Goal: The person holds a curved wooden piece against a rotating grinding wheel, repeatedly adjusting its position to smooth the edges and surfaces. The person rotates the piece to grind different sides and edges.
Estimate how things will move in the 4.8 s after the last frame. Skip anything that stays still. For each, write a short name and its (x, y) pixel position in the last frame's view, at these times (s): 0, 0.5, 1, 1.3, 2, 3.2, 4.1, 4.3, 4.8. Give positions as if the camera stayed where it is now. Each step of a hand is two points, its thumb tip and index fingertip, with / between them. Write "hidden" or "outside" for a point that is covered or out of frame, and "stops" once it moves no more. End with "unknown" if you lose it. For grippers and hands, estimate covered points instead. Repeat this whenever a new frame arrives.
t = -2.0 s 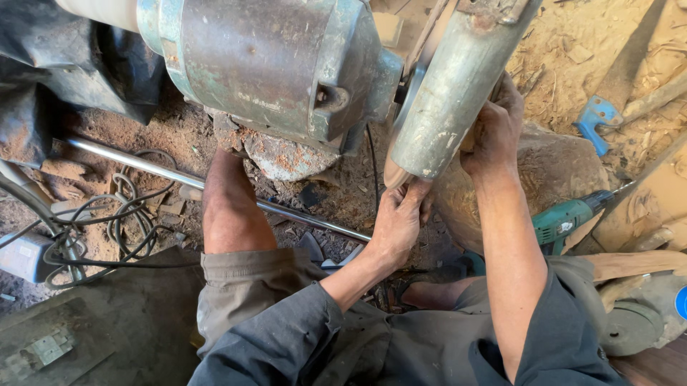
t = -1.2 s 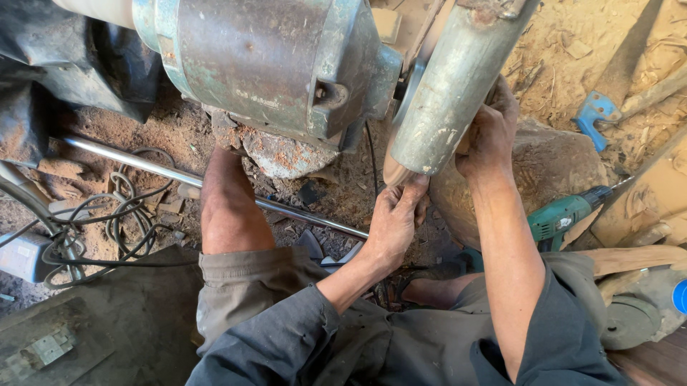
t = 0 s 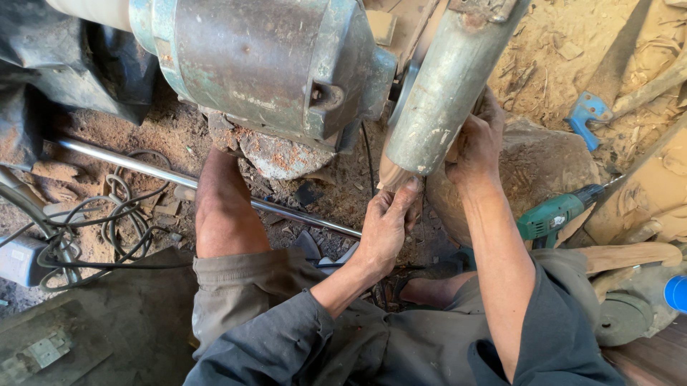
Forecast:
curved wooden knife sheath piece: (456, 145) (457, 147) (468, 132) (466, 133) (463, 140) (458, 142) (462, 148) (458, 151) (456, 153)
left hand: (411, 182)/(417, 200) (413, 188)/(416, 212) (425, 173)/(424, 204) (422, 171)/(425, 194) (416, 172)/(424, 199) (413, 175)/(423, 195) (413, 203)/(406, 234) (409, 194)/(406, 222) (405, 197)/(407, 223)
right hand: (448, 105)/(453, 69) (455, 106)/(461, 72) (469, 86)/(477, 53) (465, 84)/(472, 55) (459, 96)/(463, 65) (450, 98)/(445, 87) (457, 113)/(453, 89) (452, 111)/(451, 85) (447, 110)/(444, 88)

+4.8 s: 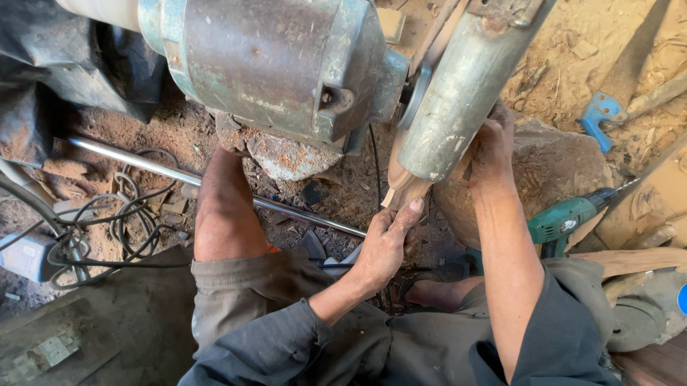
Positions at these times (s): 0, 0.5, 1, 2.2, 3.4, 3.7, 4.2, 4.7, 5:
curved wooden knife sheath piece: (467, 159) (463, 162) (459, 164) (518, 132) (514, 133) (481, 100) (459, 138) (455, 154) (460, 133)
left hand: (414, 202)/(415, 228) (414, 204)/(415, 231) (410, 205)/(407, 236) (420, 264)/(412, 243) (429, 251)/(437, 247) (415, 219)/(421, 217) (398, 199)/(408, 199) (392, 221)/(403, 221) (394, 237)/(403, 236)
right hand: (459, 114)/(456, 91) (458, 117)/(450, 103) (456, 118)/(451, 98) (527, 138)/(488, 135) (507, 143)/(512, 112) (474, 106)/(476, 82) (454, 93)/(456, 64) (450, 122)/(457, 82) (457, 150)/(462, 122)

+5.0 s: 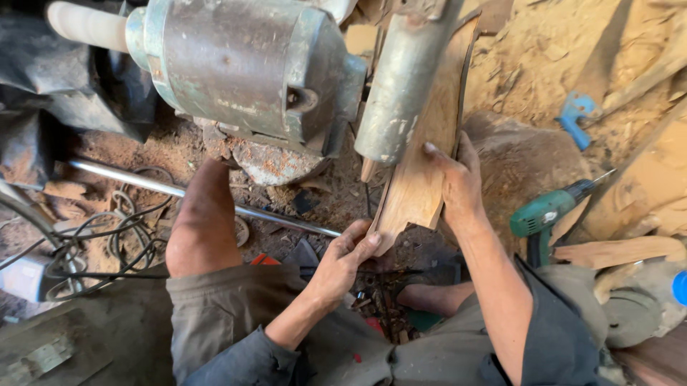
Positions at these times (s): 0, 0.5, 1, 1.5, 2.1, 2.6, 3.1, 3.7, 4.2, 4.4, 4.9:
curved wooden knife sheath piece: (433, 134) (458, 140) (491, 145) (487, 188) (448, 206) (426, 197) (392, 162) (386, 158) (383, 169) (377, 186) (369, 227)
left hand: (375, 235)/(386, 235) (389, 242)/(409, 255) (406, 257)/(387, 216) (405, 283)/(406, 244) (424, 256)/(430, 246) (407, 246)/(414, 228) (405, 232)/(378, 198) (395, 205)/(381, 177) (384, 259)/(369, 222) (380, 293)/(355, 247) (366, 350)/(348, 302)
right hand: (431, 150)/(437, 125) (475, 150)/(454, 131) (468, 172)/(464, 154) (511, 193)/(475, 172) (477, 164)/(435, 176) (452, 145)/(412, 156) (421, 112)/(394, 108) (401, 110)/(394, 106) (412, 134)/(386, 129) (404, 157)/(376, 159) (386, 223)/(364, 226)

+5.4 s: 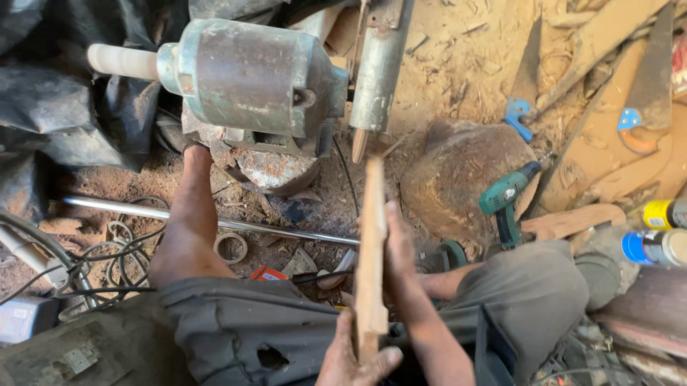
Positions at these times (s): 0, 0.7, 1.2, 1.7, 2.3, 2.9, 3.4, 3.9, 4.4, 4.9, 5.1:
curved wooden knife sheath piece: (372, 247) (406, 234) (359, 237) (361, 227) (361, 235) (419, 243) (416, 236) (427, 223) (440, 212) (420, 198) (417, 198)
left hand: (391, 346)/(357, 300) (391, 293)/(401, 296) (338, 299)/(348, 292) (342, 263)/(364, 273) (341, 300)/(349, 298) (397, 274)/(411, 273) (393, 274)/(411, 282) (384, 276)/(381, 254) (374, 252)/(376, 244) (411, 257)/(427, 257) (408, 255)/(426, 255)
right hand: (396, 202)/(364, 209) (415, 163)/(402, 154) (372, 176)/(369, 156) (373, 159)/(374, 145) (373, 177)/(371, 162) (421, 175)/(401, 164) (424, 169)/(397, 164) (470, 189)/(420, 180) (406, 235)/(427, 187) (415, 204)/(429, 169) (413, 200)/(424, 168)

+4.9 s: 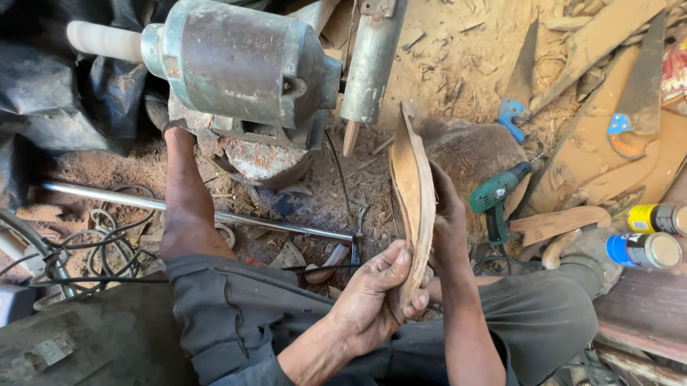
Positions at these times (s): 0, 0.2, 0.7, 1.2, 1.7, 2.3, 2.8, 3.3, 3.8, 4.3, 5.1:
curved wooden knife sheath piece: (414, 193) (412, 192) (391, 165) (361, 156) (360, 161) (361, 156) (358, 175) (392, 197) (431, 213) (420, 198) (386, 151)
left hand: (403, 253)/(419, 254) (400, 251)/(419, 251) (373, 223)/(382, 219) (346, 173)/(359, 168) (332, 159)/(345, 161) (345, 186)/(357, 181) (335, 254)/(343, 245) (338, 305)/(360, 279) (375, 314)/(376, 270) (388, 178)/(404, 190) (391, 224)/(361, 197)
right hand: (409, 199)/(425, 163) (408, 195)/(420, 162) (404, 126)/(382, 133) (378, 92)/(361, 98) (379, 89)/(362, 92) (375, 115)/(362, 116) (372, 136)/(356, 144) (408, 172)/(386, 174) (458, 218)/(458, 210) (439, 236)/(453, 213) (397, 131)/(399, 111)

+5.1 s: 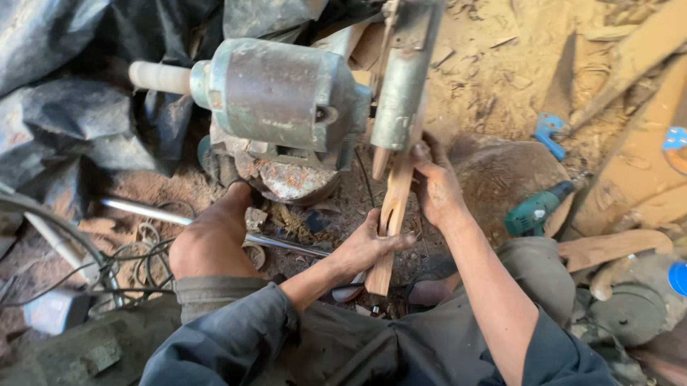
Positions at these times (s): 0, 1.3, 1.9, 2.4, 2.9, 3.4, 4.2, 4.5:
curved wooden knife sheath piece: (405, 166) (435, 141) (410, 151) (388, 172) (387, 171) (390, 181) stops
left hand: (409, 242)/(379, 211) (424, 244)/(385, 223) (407, 211)/(399, 211) (396, 196)/(391, 199) (395, 200)/(388, 205) (394, 232)/(387, 241) (395, 226)/(379, 204) (393, 233)/(375, 211)
right hand: (416, 147)/(418, 126) (468, 133)/(441, 127) (425, 123)/(420, 104) (411, 135)/(402, 129) (406, 134)/(394, 134) (399, 166)/(393, 146) stops

